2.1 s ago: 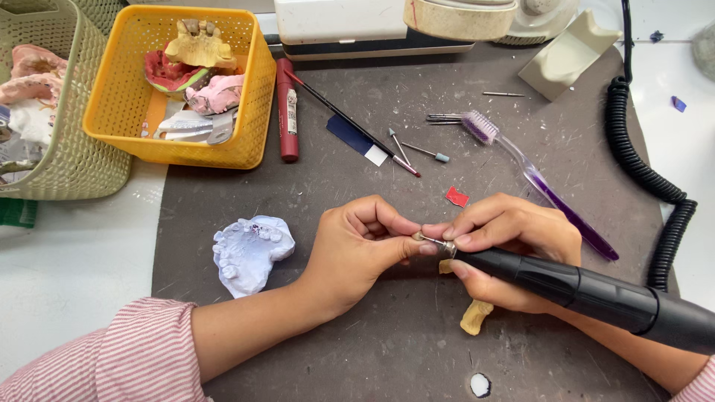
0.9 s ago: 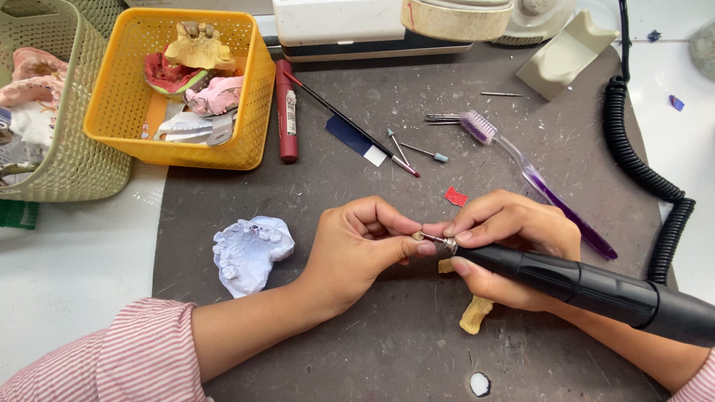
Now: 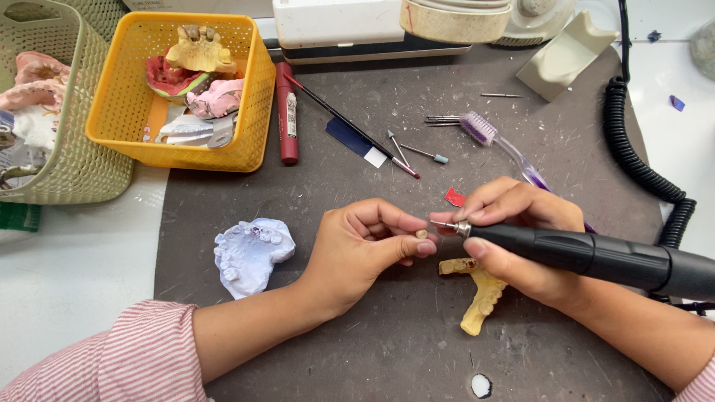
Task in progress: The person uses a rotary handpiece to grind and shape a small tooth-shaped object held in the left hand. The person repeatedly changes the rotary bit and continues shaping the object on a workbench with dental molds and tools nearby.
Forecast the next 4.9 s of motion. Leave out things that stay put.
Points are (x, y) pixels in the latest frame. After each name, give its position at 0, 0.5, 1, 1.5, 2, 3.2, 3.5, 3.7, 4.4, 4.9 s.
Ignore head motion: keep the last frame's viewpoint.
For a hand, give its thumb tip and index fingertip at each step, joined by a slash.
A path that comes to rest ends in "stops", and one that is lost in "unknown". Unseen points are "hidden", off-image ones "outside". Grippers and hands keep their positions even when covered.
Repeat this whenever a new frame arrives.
black rotary handpiece: (592, 256) (593, 255) (585, 256) (581, 266) (579, 266) (575, 279) stops
small beige tooth crown: (421, 233) (422, 227) (419, 219) (421, 221) stops
left hand: (421, 242)/(422, 229) (416, 235)/(428, 219) (414, 231)/(428, 203) (415, 234)/(428, 204) (416, 235)/(429, 209) stops
right hand: (474, 246)/(478, 224) (477, 241)/(485, 217) (473, 245)/(476, 221) (463, 244)/(471, 225) (461, 248)/(466, 227) (456, 251)/(463, 232) stops

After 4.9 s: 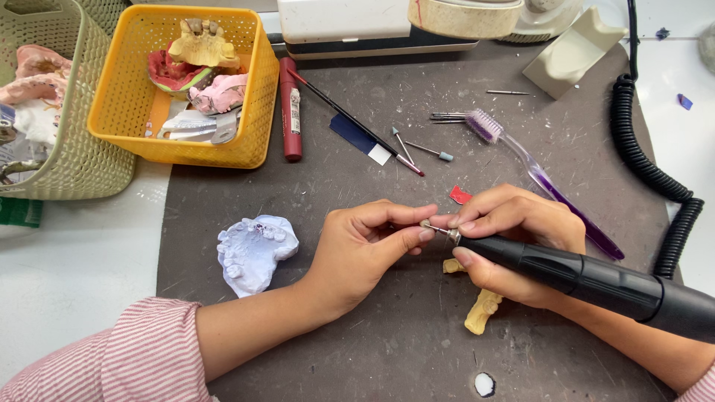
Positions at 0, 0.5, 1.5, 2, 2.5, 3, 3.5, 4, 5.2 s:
black rotary handpiece: (583, 278) (588, 270) (594, 253) (598, 246) (605, 239) (611, 236) (631, 214) outside outside
small beige tooth crown: (425, 223) (424, 223) (422, 228) (424, 233) (417, 251) (408, 263) stops
thin metal rotary bit: (437, 229) (440, 227) (448, 219) (451, 203) (461, 180) (467, 174) (485, 164) (560, 50) (619, 168)
left hand: (420, 234)/(431, 210) (422, 236)/(433, 212) (422, 238)/(423, 224) (427, 244)/(421, 231) (423, 279)/(412, 255) (402, 286)/(394, 271) (398, 340)/(362, 260) (399, 400)/(375, 304) outside
right hand: (460, 251)/(468, 232) (468, 251)/(472, 231) (479, 240)/(482, 216) (484, 223)/(489, 205) (491, 200)/(500, 180) (495, 197)/(500, 177) (544, 164)/(535, 169) (623, 10)/(607, 13) (656, 86)/outside

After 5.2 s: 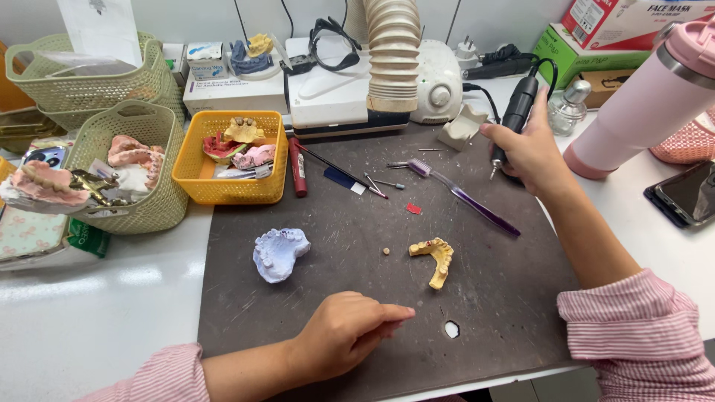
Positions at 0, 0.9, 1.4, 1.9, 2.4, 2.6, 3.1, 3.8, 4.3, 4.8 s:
black rotary handpiece: (515, 115) (533, 246) (535, 260) (505, 273) (561, 366) (553, 357) (518, 339) (488, 308) (485, 302) (461, 277)
thin metal rotary bit: (493, 174) (530, 160) (611, 201) (572, 204) (463, 156) (439, 146) (382, 151) stops
thin metal rotary bit: hidden hidden hidden hidden hidden hidden (393, 161) (393, 161) (393, 161) (408, 135)
left hand: (394, 332)/(408, 314) (561, 347)/(558, 316) (522, 324)/(512, 316) (506, 322)/(491, 329) outside outside/(522, 399) (515, 396)/(485, 394) (500, 357)/(471, 369) (502, 348)/(483, 359) (466, 287)/(478, 288)
right hand: (488, 128)/(533, 83) (526, 272)/(537, 259) (474, 264)/(514, 294) (562, 221)/(539, 212) (518, 146)/(510, 146) (456, 152)/(447, 149) (408, 175)/(402, 157) (409, 168)/(405, 161) (403, 161)/(406, 156) (427, 142)/(419, 135)

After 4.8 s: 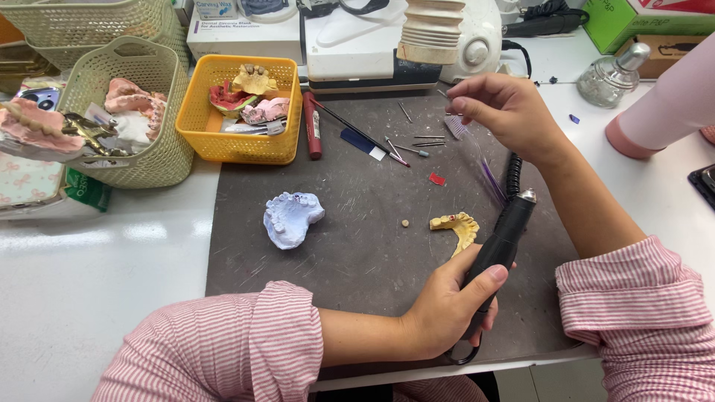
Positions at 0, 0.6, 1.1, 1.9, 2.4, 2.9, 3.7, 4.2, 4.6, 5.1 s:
black rotary handpiece: (494, 257) (498, 234) (497, 229) (499, 227) (507, 239) (499, 235) (566, 285) (493, 254) (489, 255) (493, 210)
thin metal rotary bit: (444, 94) (506, 115) (606, 149) (587, 160) (614, 176) (588, 183) (648, 226) (535, 166) (530, 170) (506, 103)
left hand: (501, 269)/(509, 270) (505, 268)/(494, 220) (507, 261)/(492, 216) (512, 257)/(497, 212) (520, 268)/(509, 222) (509, 265)/(497, 220) (536, 352)/(503, 351) (527, 291)/(500, 300) (516, 286)/(494, 291) (484, 220)/(515, 219)
right hand: (464, 103)/(455, 94) (642, 81)/(609, 57) (606, 147)/(614, 127) (600, 153)/(595, 148) (627, 169)/(611, 161) (607, 196)/(592, 150) (545, 293)/(550, 334) (509, 46)/(502, 15) (460, 41)/(479, 26) (483, 59)/(495, 42)

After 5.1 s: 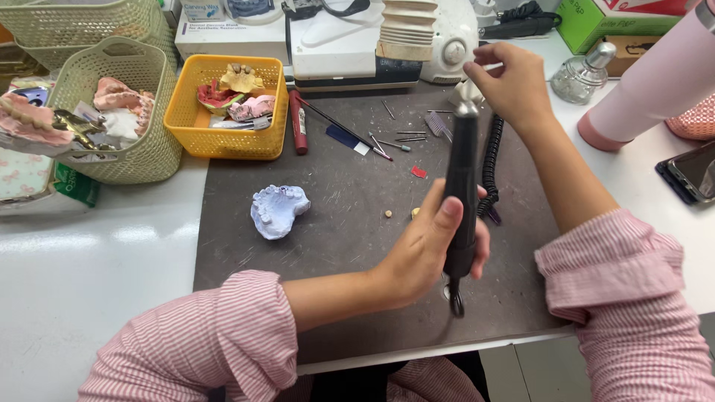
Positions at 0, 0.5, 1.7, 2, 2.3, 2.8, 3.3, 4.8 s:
black rotary handpiece: (461, 190) (462, 75) (533, 167) (482, 217) (488, 192) (514, 207) (509, 222) (499, 225)
small beige tooth crown: (388, 213) hidden hidden (370, 182) (376, 188) (399, 217) (403, 228) (404, 233)
thin metal rotary bit: (468, 89) hidden (433, 154) (420, 277) (411, 220) (422, 207) (415, 218) (412, 223)
yellow dental arch mold: (417, 212) (417, 212) (417, 212) (436, 191) (431, 172) stops
left hand: (451, 197)/(483, 199) (488, 88)/(468, 64) (388, 201)/(387, 196) (370, 181)/(373, 170) (372, 187)/(376, 176) (393, 216)/(399, 207) (396, 224)/(402, 217) (394, 229)/(401, 222)
right hand: (454, 54)/(466, 39) (477, 331)/(446, 283) (509, 168)/(509, 142) (461, 240)/(456, 226) (460, 201)/(445, 189) (455, 217)/(452, 198) (439, 231)/(439, 211) (433, 235)/(437, 219)

